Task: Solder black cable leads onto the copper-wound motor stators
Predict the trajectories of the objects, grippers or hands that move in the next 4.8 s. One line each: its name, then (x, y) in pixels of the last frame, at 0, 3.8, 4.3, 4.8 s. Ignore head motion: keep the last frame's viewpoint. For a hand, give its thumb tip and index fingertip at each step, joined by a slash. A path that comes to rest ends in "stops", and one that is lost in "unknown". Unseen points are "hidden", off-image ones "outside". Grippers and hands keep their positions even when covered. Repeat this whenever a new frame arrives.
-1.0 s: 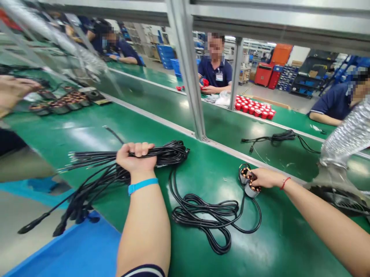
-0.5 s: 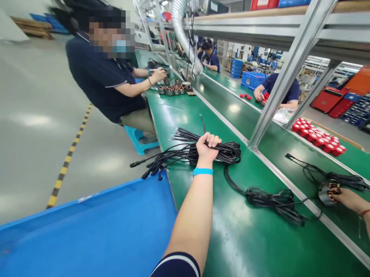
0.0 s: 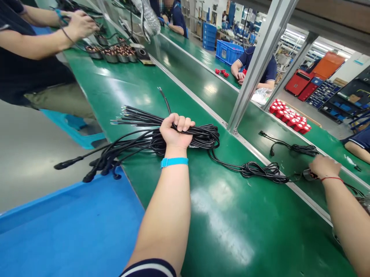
pair of stators with black cables attached: (312, 172) (320, 173) stops
bundle of black cables: (188, 137) outside outside outside
left hand: (171, 112)/(173, 127) (276, 169)/(276, 184) (262, 172)/(260, 181) (263, 173)/(265, 182)
right hand: (301, 158)/(305, 155) outside outside outside

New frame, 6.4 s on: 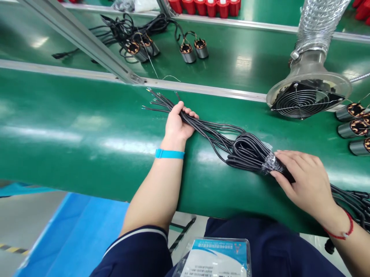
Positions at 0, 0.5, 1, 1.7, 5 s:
bundle of black cables: (257, 156) (251, 162) (267, 143) (260, 152) (148, 139)
clear plastic wrap: (270, 162) (267, 170) (279, 147) (275, 156) (319, 170)
left hand: (182, 100)/(181, 110) (182, 100)/(182, 111) (181, 99)/(182, 109) (178, 102)/(179, 107) (290, 157)/(279, 158)
right hand: (274, 170)/(274, 156) (273, 186)/(268, 183) (287, 156)/(289, 145) (281, 158)/(270, 147) outside/(358, 132)

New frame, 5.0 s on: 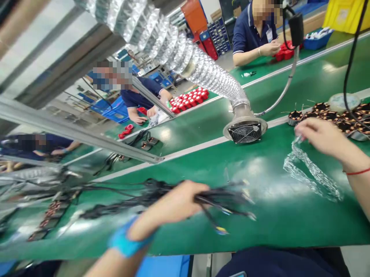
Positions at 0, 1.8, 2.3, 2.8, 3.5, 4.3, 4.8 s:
bundle of black cables: (159, 196) (186, 203) stops
clear plastic wrap: (309, 169) hidden hidden (161, 145) stops
thin solder wire: hidden hidden hidden hidden (117, 193) (109, 195) (149, 170)
left hand: (236, 175)/(235, 178) (231, 136)/(235, 136) (184, 108)/(169, 103) unknown
right hand: (304, 125)/(298, 131) (240, 155)/(235, 150) (271, 148)/(261, 127) (259, 158)/(249, 142) (273, 200)/(268, 196) (253, 203)/(248, 197) (217, 204)/(215, 201)

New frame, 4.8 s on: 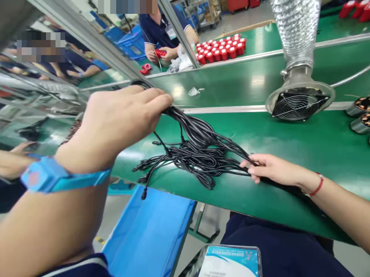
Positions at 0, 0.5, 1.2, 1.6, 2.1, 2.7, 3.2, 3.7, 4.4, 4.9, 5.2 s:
single black cable: (194, 129) (237, 130) (228, 124) (228, 124) (228, 124) (228, 124) (229, 127) (240, 126) (236, 125) (238, 122) (240, 120)
soldering iron: hidden hidden outside outside outside (354, 162) outside outside (345, 161) (346, 160) (344, 162)
copper-wound motor stator: hidden outside outside outside outside (336, 149) (312, 151) stops
thin solder wire: (176, 113) (214, 103) (233, 117) (242, 115) (235, 111) (230, 97) (224, 103) (239, 103) (232, 96) (227, 92) (227, 95)
left hand: (159, 107)/(163, 107) (246, 129)/(245, 129) (271, 130)/(260, 140) (285, 137)/(284, 141) (286, 158)/(285, 162) (289, 162)/(292, 163) (291, 176)/(292, 176) (301, 158)/(296, 155) (308, 149)/(299, 162) (325, 159)/(309, 172) (321, 158)/(311, 165)
right hand: (247, 170)/(240, 167) (285, 157)/(274, 157) outside outside outside (330, 150)/(335, 141) (347, 148)/(352, 137) (347, 148)/(365, 133) (323, 153)/(332, 136) (323, 159)/(339, 143) (321, 160)/(336, 142)

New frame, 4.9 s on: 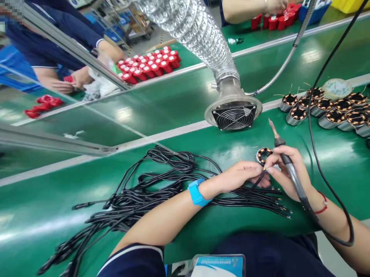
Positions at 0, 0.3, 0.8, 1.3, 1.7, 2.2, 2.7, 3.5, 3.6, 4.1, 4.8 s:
soldering iron: (288, 163) (287, 165) (281, 158) (295, 178) (289, 182) (289, 182) (287, 183) (290, 179) (290, 178) (287, 167) (269, 160)
thin solder wire: (136, 132) (136, 136) (136, 130) (142, 136) (148, 139) (150, 142) (151, 143) (153, 143) (153, 143) (147, 141) (145, 139)
left hand: (269, 171)/(264, 184) (267, 171)/(263, 177) (247, 158)/(249, 163) (244, 157)/(246, 163) (244, 158)/(246, 163) (244, 157)/(245, 162) (244, 156)/(246, 162) (244, 157)/(246, 162) (244, 157)/(246, 162) (245, 156)/(246, 162) (247, 154)/(244, 157)
right hand: (270, 170)/(276, 153) (269, 170)/(273, 152) (268, 159)/(268, 142) (275, 179)/(274, 166) (273, 182)/(269, 172) (272, 182)/(268, 172) (270, 181)/(267, 175) (272, 178)/(270, 164) (272, 177)/(271, 161) (267, 162)/(261, 148) (253, 161)/(252, 145)

